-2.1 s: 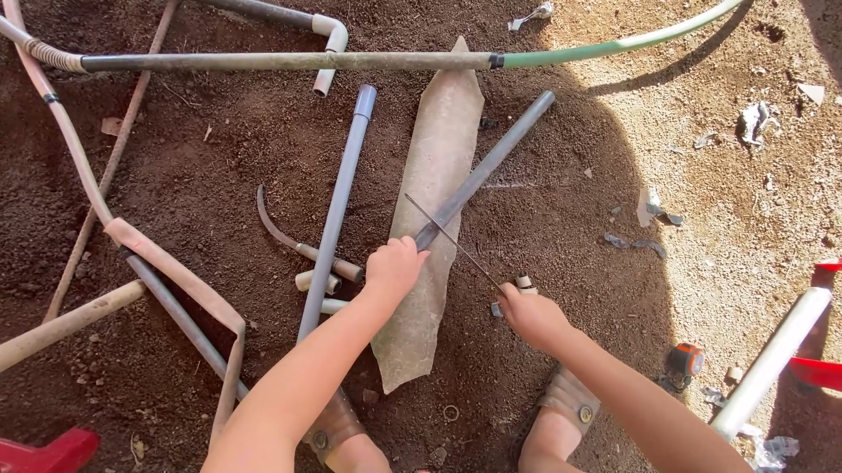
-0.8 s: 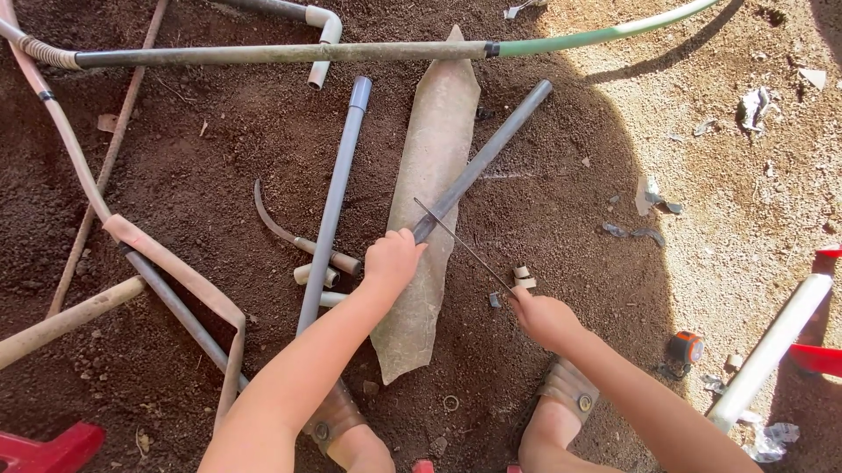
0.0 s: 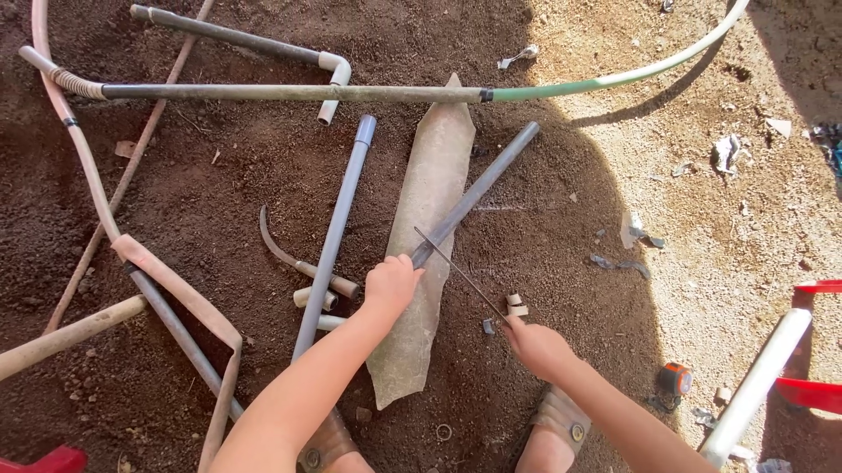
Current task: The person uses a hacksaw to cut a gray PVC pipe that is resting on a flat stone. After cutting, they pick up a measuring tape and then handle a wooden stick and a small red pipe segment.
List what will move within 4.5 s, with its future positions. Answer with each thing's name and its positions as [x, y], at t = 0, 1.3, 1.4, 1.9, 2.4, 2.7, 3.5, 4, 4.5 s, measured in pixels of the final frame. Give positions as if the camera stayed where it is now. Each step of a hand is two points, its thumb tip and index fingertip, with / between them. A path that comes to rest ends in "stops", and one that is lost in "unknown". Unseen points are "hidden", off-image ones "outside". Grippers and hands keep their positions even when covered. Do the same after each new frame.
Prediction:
hacksaw blade: [463, 276] [462, 273] [464, 274] [454, 267] [450, 262] [466, 277] [462, 275] [462, 274] [445, 257]
right hand: [509, 337]/[510, 329] [507, 330]/[512, 328] [508, 334]/[515, 331] [500, 324]/[504, 321] [493, 320]/[497, 315] [510, 339]/[517, 335] [507, 333]/[511, 334] [505, 332]/[512, 330] [491, 317]/[495, 313]

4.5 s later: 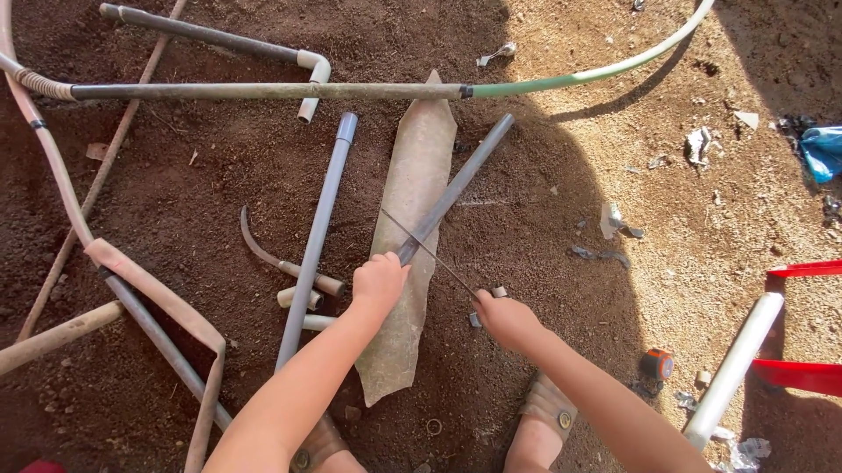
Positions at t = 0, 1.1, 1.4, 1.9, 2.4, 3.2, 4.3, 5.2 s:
hacksaw blade: [430, 254] [428, 253] [450, 274] [456, 278] [453, 275] [427, 252] [426, 251] [433, 258]
right hand: [478, 311]/[482, 307] [477, 310]/[479, 307] [495, 333]/[499, 327] [502, 337]/[507, 330] [500, 334]/[504, 328] [472, 310]/[475, 306] [472, 304]/[473, 303] [478, 312]/[483, 310]

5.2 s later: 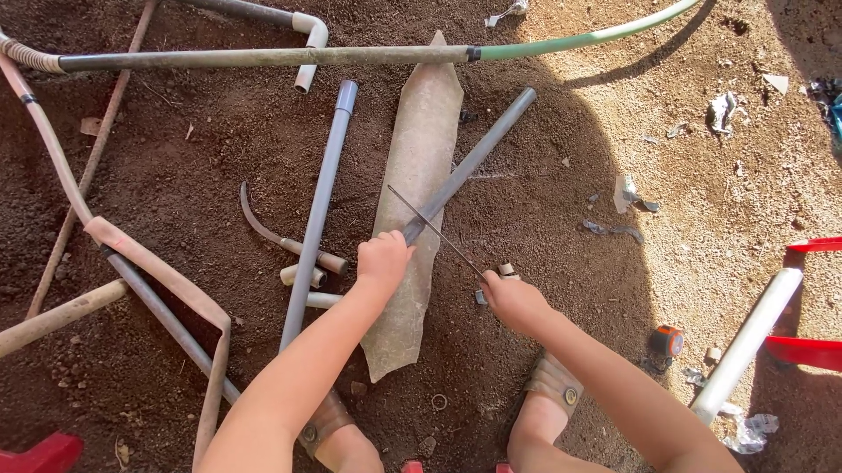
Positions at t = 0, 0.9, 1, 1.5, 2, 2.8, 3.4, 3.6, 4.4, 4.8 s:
hacksaw blade: [438, 234] [429, 227] [435, 232] [433, 229] [450, 248] [430, 230] [428, 226] [460, 263] [437, 236] [429, 232]
plain gray PVC pipe: [410, 231] [411, 229] [412, 232] [411, 230] [411, 232] [410, 233] [411, 234] [412, 237] [408, 251] [408, 249]
left hand: [412, 250]/[389, 247] [411, 253]/[390, 247] [410, 251]/[389, 249] [411, 249]/[389, 250] [413, 252]/[390, 250] [409, 252]/[387, 252] [409, 255]/[388, 250] [410, 256]/[391, 258] [381, 287]/[358, 307] [378, 290]/[355, 305]
right hand: [484, 289]/[489, 287] [473, 283]/[477, 279] [483, 295]/[482, 285] [478, 285]/[482, 284] [492, 309]/[494, 305] [485, 297]/[483, 284] [468, 284]/[475, 278] [502, 322]/[504, 312] [490, 303]/[488, 296] [470, 287]/[474, 285]

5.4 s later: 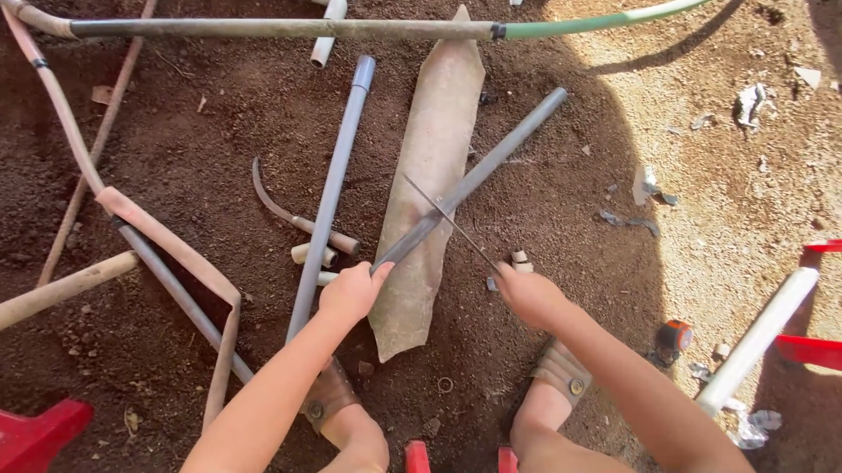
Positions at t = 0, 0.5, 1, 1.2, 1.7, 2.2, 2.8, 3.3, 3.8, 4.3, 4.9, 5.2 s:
hacksaw blade: [453, 225] [493, 251] [500, 259] [546, 230] [443, 207] [473, 236] [478, 245] [465, 231] [453, 214] [465, 226] [462, 226] [475, 241]
right hand: [528, 312]/[535, 309] [542, 313]/[544, 301] [549, 320]/[550, 316] [564, 306]/[564, 303] [483, 259]/[490, 256] [519, 298]/[519, 294] [520, 304]/[524, 299] [505, 296]/[510, 281] [495, 271]/[500, 274] [503, 282]/[510, 293] [503, 281]/[511, 287] [513, 297]/[520, 301]

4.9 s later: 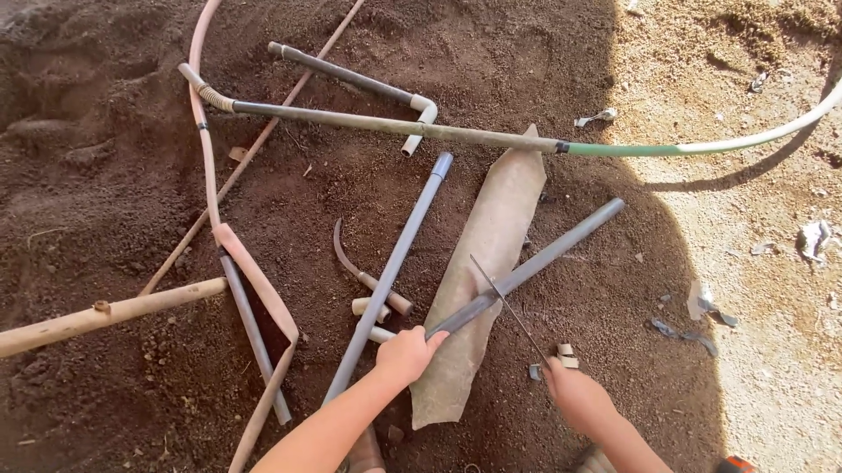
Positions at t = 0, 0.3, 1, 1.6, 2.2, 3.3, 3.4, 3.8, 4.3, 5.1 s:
hacksaw blade: [509, 309] [520, 326] [517, 327] [509, 315] [504, 308] [522, 326] [519, 323] [516, 316] [511, 308] [494, 285]
plain gray PVC pipe: [470, 311] [470, 312] [477, 304] [476, 307] [477, 308] [476, 309] [476, 309] [476, 308] [474, 298] [464, 292]
left hand: [445, 331]/[423, 348] [446, 329]/[424, 350] [447, 325]/[423, 337] [449, 327]/[424, 337] [446, 334]/[422, 344] [446, 338]/[420, 348] [446, 338]/[420, 347] [447, 337]/[422, 348] [440, 312]/[418, 340] [443, 316]/[418, 338]
right hand: [543, 372]/[551, 379] [552, 390]/[559, 397] [549, 396]/[553, 390] [541, 384]/[546, 378] [538, 376]/[542, 372] [561, 395]/[565, 393] [557, 391]/[563, 392] [553, 385]/[556, 386] [547, 374]/[548, 376] [525, 349]/[533, 350]

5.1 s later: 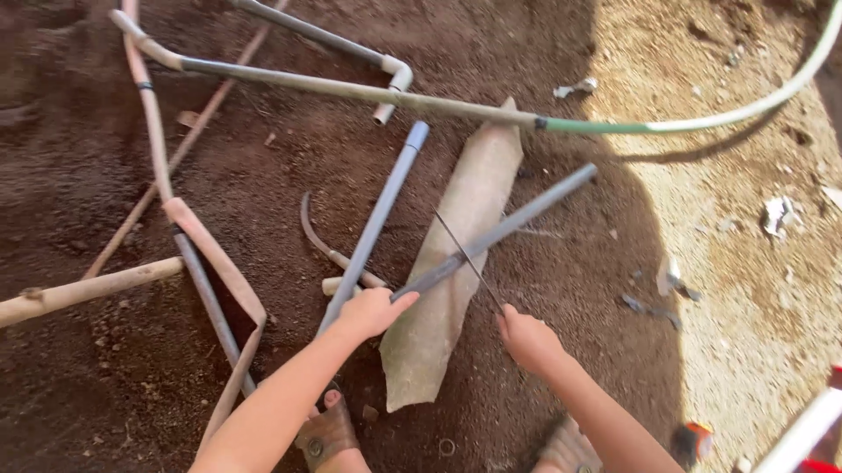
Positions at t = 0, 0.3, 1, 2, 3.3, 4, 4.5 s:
hacksaw blade: [470, 263] [478, 273] [477, 274] [503, 305] [498, 303] [501, 311] [489, 295]
right hand: [500, 326]/[508, 327] [506, 332]/[512, 342] [504, 335]/[507, 343] [532, 370]/[536, 375] [527, 368]/[538, 378] [529, 377]/[538, 389] [521, 363]/[525, 363]

